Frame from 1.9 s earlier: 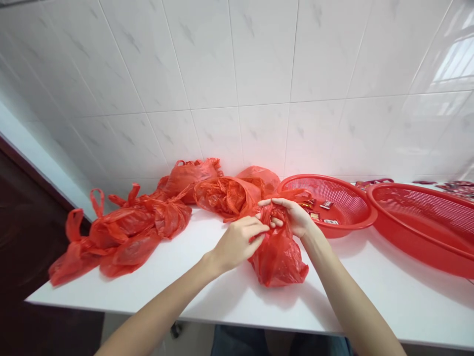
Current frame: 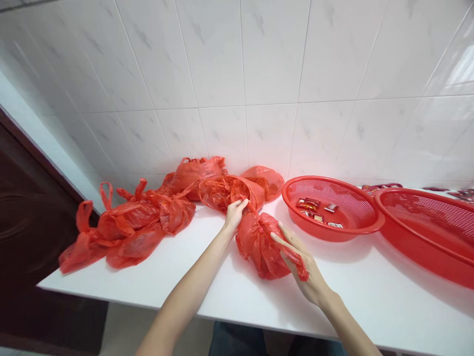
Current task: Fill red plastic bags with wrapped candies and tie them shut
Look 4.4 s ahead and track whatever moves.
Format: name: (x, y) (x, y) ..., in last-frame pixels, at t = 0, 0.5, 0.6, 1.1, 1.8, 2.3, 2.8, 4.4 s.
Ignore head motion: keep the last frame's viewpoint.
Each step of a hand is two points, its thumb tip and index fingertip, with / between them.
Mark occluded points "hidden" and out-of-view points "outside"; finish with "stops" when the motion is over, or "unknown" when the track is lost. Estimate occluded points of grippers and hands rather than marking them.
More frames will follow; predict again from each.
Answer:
red plastic bag: (265, 244) (265, 257) (266, 257) (266, 259) (266, 262) (266, 260) (278, 246) (144, 212)
left hand: (252, 196)/(246, 207) (267, 217)/(260, 229) (268, 216)/(260, 228) (270, 218)/(261, 230) (271, 226)/(260, 235) (277, 229)/(267, 238) (264, 208)/(265, 211) (148, 194)/(138, 204)
right hand: (280, 254)/(270, 235) (273, 248)/(270, 229) (273, 249)/(269, 230) (275, 253)/(266, 237) (274, 250)/(273, 260) (269, 245)/(270, 255) (294, 217)/(286, 222) (302, 269)/(299, 261)

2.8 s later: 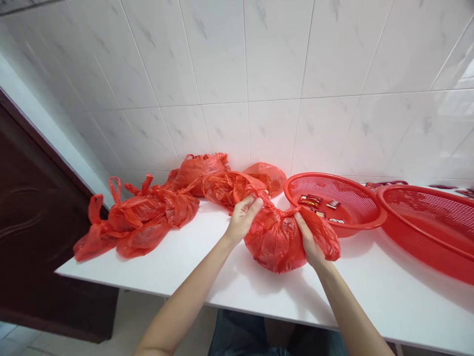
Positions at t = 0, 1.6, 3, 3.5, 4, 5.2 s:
red plastic bag: (278, 238) (151, 205) (149, 202) stops
red plastic bag: hidden hidden (246, 198) (240, 198) (238, 197) (300, 213)
left hand: (266, 201)/(267, 205) (154, 188)/(145, 197) (240, 189)/(241, 190) (241, 204)/(236, 200) (230, 190)/(240, 195) (261, 201)/(260, 197)
right hand: (295, 211)/(287, 216) (302, 261)/(300, 255) (253, 221)/(255, 199) unknown

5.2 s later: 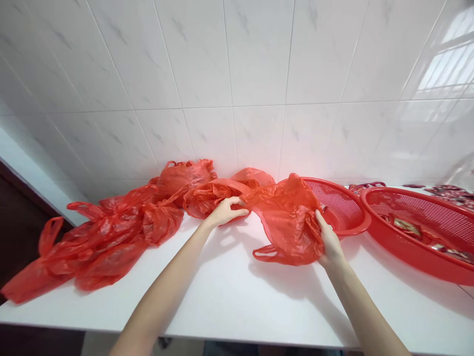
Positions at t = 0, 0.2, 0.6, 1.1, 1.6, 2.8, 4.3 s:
red plastic bag: (289, 222) (283, 226) (269, 261) (250, 262) (261, 254) (270, 268) (272, 268)
left hand: (248, 212)/(248, 207) (240, 219)/(237, 218) (225, 221)/(206, 234) (245, 222)/(226, 235) (231, 230)/(237, 219) (261, 263)/(253, 268) (245, 279)/(249, 264)
right hand: (310, 207)/(302, 210) (303, 209)/(294, 212) (276, 241)/(272, 249) (257, 264)/(253, 258) (289, 251)/(275, 236) (293, 274)/(291, 264) (297, 293)/(295, 272)

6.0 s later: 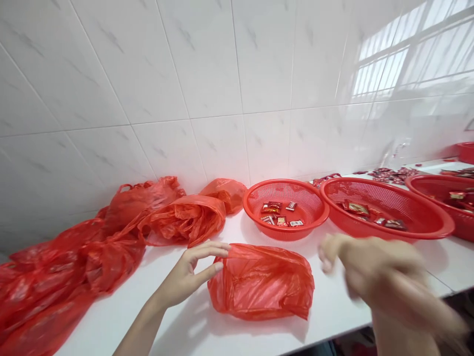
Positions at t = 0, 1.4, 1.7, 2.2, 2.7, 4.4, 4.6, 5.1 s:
red plastic bag: (261, 283) (269, 279) (263, 273) (265, 271) (265, 292) (255, 289) stops
red plastic colander basket: (286, 209) (269, 197) (269, 193) (261, 187) (262, 182) (456, 184) (434, 195) (389, 214)
red plastic colander basket: (382, 210) (382, 210) (382, 210) (382, 210) (382, 210) (349, 219) (311, 218) (282, 215)
bunch of wrapped candies: (278, 215) (260, 216) (259, 218) (252, 232) (246, 292) stops
left hand: (223, 262)/(230, 256) (224, 271)/(233, 247) (223, 271)/(232, 240) (222, 272)/(233, 240) (222, 271)/(233, 241) (310, 212)/(309, 212) (271, 213)/(274, 207) (254, 218)/(251, 206)
right hand: (364, 292)/(348, 285) (306, 227)/(302, 224) (308, 232)/(303, 226) (305, 237)/(303, 237) (306, 240)/(305, 239) outside (456, 232)/(463, 233) (384, 223)/(389, 225)

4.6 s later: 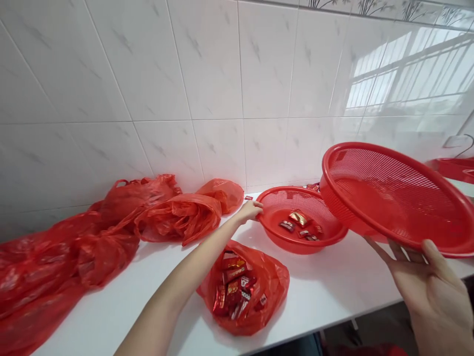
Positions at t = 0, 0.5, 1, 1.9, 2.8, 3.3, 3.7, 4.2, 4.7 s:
red plastic bag: (244, 287) (244, 287) (247, 287) (226, 241) (219, 245) (213, 255) (219, 256) (228, 247) (223, 258)
red plastic colander basket: (400, 201) (368, 218) (329, 221) stops
red plastic colander basket: (301, 219) (277, 214) (273, 214) stops
left hand: (265, 215)/(267, 210) (248, 219)/(246, 208) (225, 254)/(231, 256) (160, 220)/(176, 211) (170, 192)/(172, 188) (226, 213)/(227, 216) (214, 196)/(213, 193) (192, 234)/(189, 206) (194, 224)/(191, 233)
right hand: (419, 233)/(424, 234) (365, 227)/(369, 229) (283, 266)/(277, 265) (274, 212)/(266, 209) (253, 195)/(263, 203) (217, 207)/(223, 207) (231, 221)/(223, 224) (249, 211)/(247, 217) (251, 213)/(247, 223)

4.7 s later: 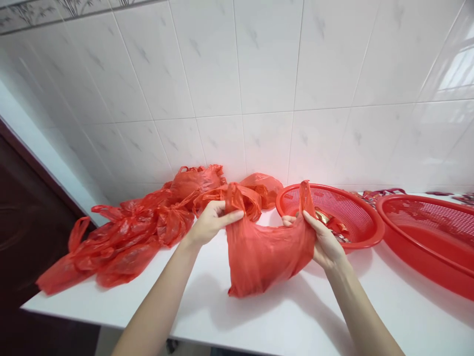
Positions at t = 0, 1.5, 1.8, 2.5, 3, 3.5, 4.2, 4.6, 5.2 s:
red plastic bag: (267, 251) (267, 259) (268, 261) (270, 256) (262, 250) (266, 256) (288, 266) (287, 274) (140, 212)
left hand: (247, 213)/(241, 220) (275, 223)/(276, 219) (283, 228)/(280, 241) (264, 218)/(265, 214) (246, 218)/(241, 210) (279, 221)/(281, 222) (286, 251)/(294, 239) (292, 253)/(291, 258) (134, 182)/(138, 190)
right hand: (302, 212)/(297, 222) (282, 241)/(275, 238) (287, 237)/(279, 231) (293, 230)/(290, 234) (293, 228)/(293, 233) (287, 234)/(290, 235) (294, 222)/(299, 228) (299, 223)/(305, 228) (302, 253)/(300, 248)

